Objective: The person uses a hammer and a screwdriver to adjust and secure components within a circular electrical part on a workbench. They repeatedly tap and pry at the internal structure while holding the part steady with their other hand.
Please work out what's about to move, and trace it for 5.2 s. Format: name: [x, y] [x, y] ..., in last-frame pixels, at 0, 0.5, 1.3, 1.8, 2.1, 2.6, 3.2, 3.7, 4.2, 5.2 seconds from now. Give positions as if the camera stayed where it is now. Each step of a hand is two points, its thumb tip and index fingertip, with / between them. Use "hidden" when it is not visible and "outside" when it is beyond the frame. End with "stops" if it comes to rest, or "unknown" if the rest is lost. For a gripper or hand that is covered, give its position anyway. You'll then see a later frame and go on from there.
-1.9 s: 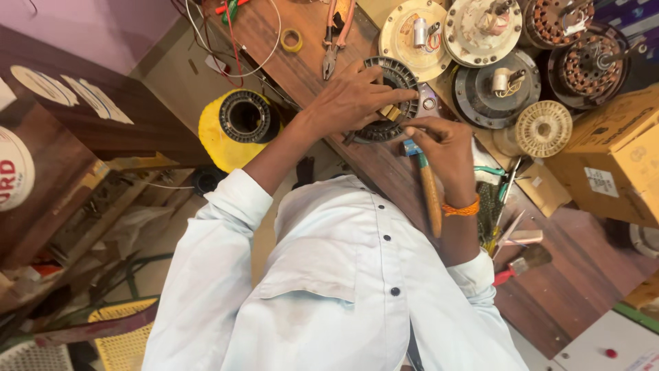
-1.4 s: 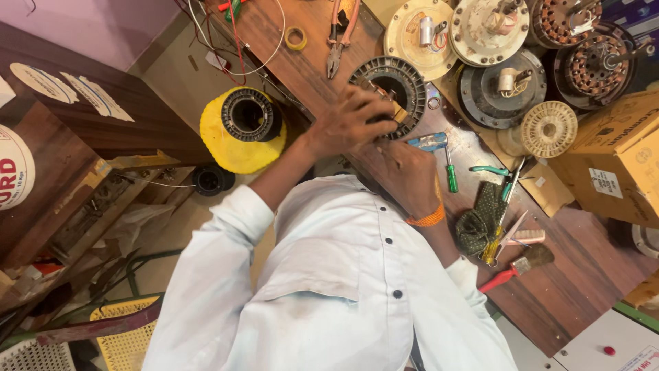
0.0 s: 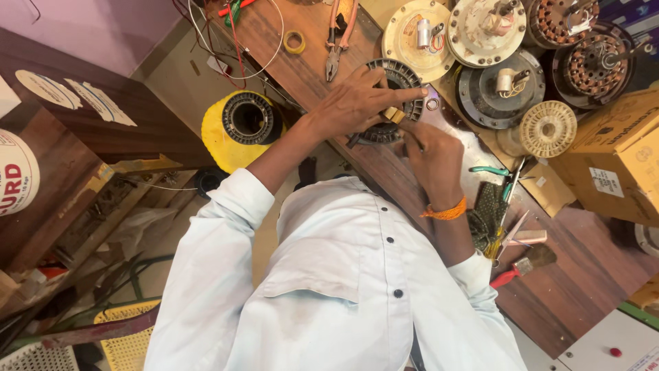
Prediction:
small motor stator with copper windings: [387, 107] [384, 104] [384, 106] [384, 108] [379, 104] [375, 101] [384, 112] [384, 112] [373, 98] [383, 113]
left hand: [386, 111]/[423, 91] [380, 143]/[382, 132] [396, 132]/[407, 108] [382, 120]/[405, 105] [376, 134]/[391, 127] [376, 116]/[368, 115] [385, 122]/[414, 92] [387, 116]/[410, 95] [378, 134]/[371, 129] [383, 115]/[419, 91]
right hand: [405, 133]/[402, 128] [388, 153]/[386, 148] [410, 100]/[411, 98] [395, 135]/[394, 132] [376, 152]/[375, 148] [391, 87]/[394, 88] [406, 107]/[406, 105] [387, 138]/[386, 134] [392, 125]/[393, 121] [411, 128]/[410, 124]

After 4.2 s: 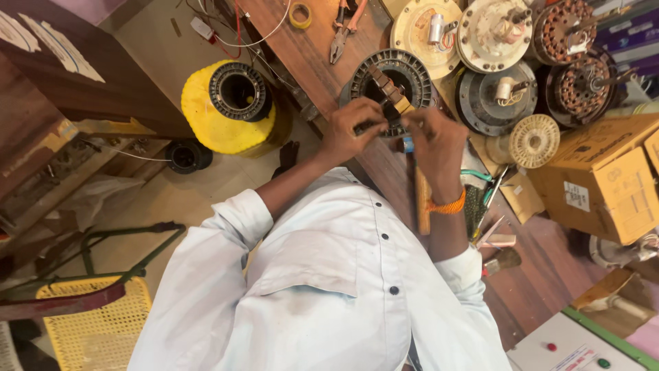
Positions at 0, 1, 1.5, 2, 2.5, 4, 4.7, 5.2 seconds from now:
small motor stator with copper windings: [391, 91] [399, 107] [390, 102] [392, 98] [394, 101] [391, 100] [403, 116] [400, 118]
left hand: [390, 128]/[385, 122] [397, 110]/[440, 91] [381, 133]/[402, 127] [384, 115]/[380, 114] [384, 108]/[381, 96] [383, 119]/[379, 117] [402, 129]/[433, 106] [391, 117]/[435, 110]
right hand: [406, 121]/[407, 117] [423, 127]/[423, 122] [378, 145]/[378, 143] [414, 98]/[417, 97] [404, 86]/[406, 87] [410, 101]/[413, 99] [423, 120]/[425, 118] [375, 149]/[388, 147]

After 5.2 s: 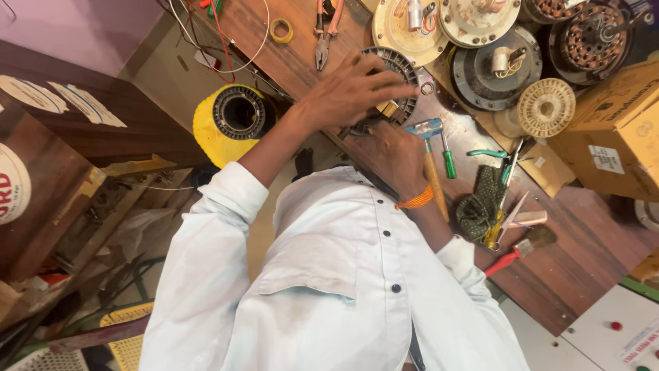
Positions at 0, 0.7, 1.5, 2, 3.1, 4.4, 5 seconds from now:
small motor stator with copper windings: [382, 102] [372, 88] [381, 100] [370, 93] [374, 101] [373, 95] [385, 105]
left hand: [375, 103]/[414, 87] [369, 104]/[366, 101] [381, 99]/[419, 81] [363, 134]/[377, 124] [384, 121]/[395, 99] [374, 110]/[367, 109] [383, 115]/[392, 95]
right hand: [362, 138]/[376, 134] [387, 89]/[388, 85] [404, 119]/[404, 116] [353, 142]/[369, 144] [403, 107]/[404, 105] [394, 86]/[392, 81] [408, 100]/[408, 97]

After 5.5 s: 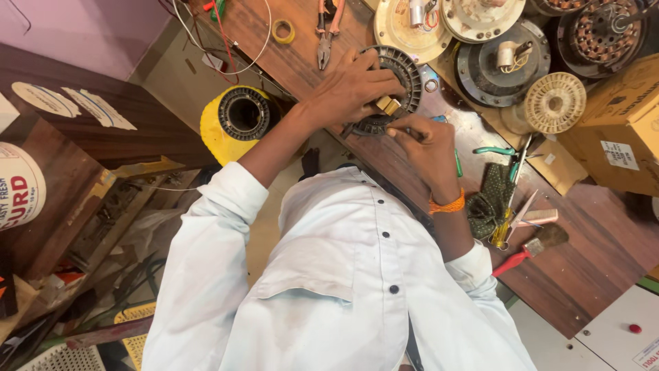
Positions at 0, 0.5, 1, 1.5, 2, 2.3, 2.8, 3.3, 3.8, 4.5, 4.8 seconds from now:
small motor stator with copper windings: [382, 100] [375, 89] [375, 88] [380, 96] [378, 97] [374, 90] [376, 89] [383, 99] [382, 97] [374, 88] [378, 90]
left hand: [380, 106]/[403, 88] [378, 127]/[370, 120] [373, 103]/[367, 103] [381, 104]/[408, 76] [377, 109]/[389, 90] [367, 134]/[376, 125] [371, 105]/[367, 103] [390, 108]/[418, 72] [383, 102]/[401, 85] [367, 104]/[366, 101] [376, 101]/[367, 89]
right hand: [392, 131]/[393, 126] [395, 131]/[387, 125] [389, 70]/[391, 68] [407, 104]/[407, 101] [375, 134]/[380, 129] [363, 145]/[375, 142] [384, 78]/[385, 77] [402, 85]/[403, 83] [376, 133]/[377, 127] [388, 77]/[391, 78] [384, 78]/[385, 73]

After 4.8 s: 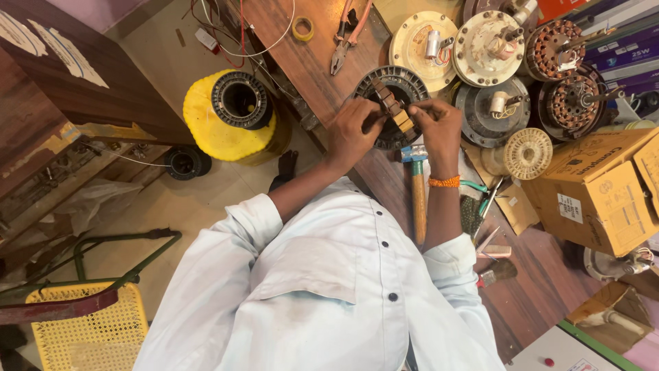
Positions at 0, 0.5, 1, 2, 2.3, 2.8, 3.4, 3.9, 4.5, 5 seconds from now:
left hand: [388, 117]/[384, 104] [397, 126]/[429, 109] [384, 119]/[408, 113] [379, 115]/[376, 117] [380, 110]/[380, 90] [388, 123]/[421, 107] [374, 143]/[380, 132] [379, 114]/[374, 116] [391, 122]/[429, 102] [385, 119]/[410, 111]
right hand: [402, 98]/[404, 93] [414, 142]/[416, 140] [370, 152]/[384, 156] [401, 91]/[402, 89] [410, 98]/[412, 94] [402, 143]/[403, 138] [379, 152]/[375, 147] [407, 94]/[408, 91] [422, 124]/[424, 120] [384, 145]/[379, 145]

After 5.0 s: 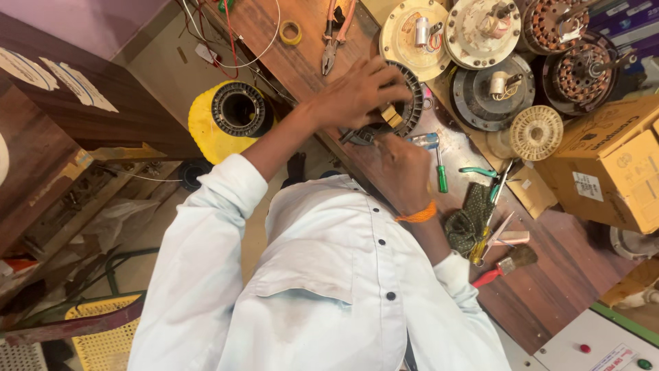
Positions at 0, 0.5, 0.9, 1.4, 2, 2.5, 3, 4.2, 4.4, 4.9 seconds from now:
small motor stator with copper windings: [386, 110] [382, 101] [385, 102] [386, 114] [367, 103] [374, 95] [382, 95] [378, 93] [383, 94] [386, 105]
left hand: [382, 116]/[404, 105] [379, 120]/[374, 120] [382, 115]/[374, 105] [376, 110]/[418, 102] [349, 142]/[360, 134] [364, 113]/[360, 113] [387, 116]/[409, 99] [374, 117]/[368, 115] [375, 108]/[369, 105] [377, 109]/[397, 98]
right hand: [382, 141]/[378, 141] [404, 118]/[402, 111] [395, 95]/[394, 92] [410, 139]/[411, 136] [358, 153]/[361, 157] [398, 97]/[400, 92] [415, 108]/[415, 105] [409, 106]/[413, 103] [406, 81]/[409, 81] [416, 109]/[417, 110]

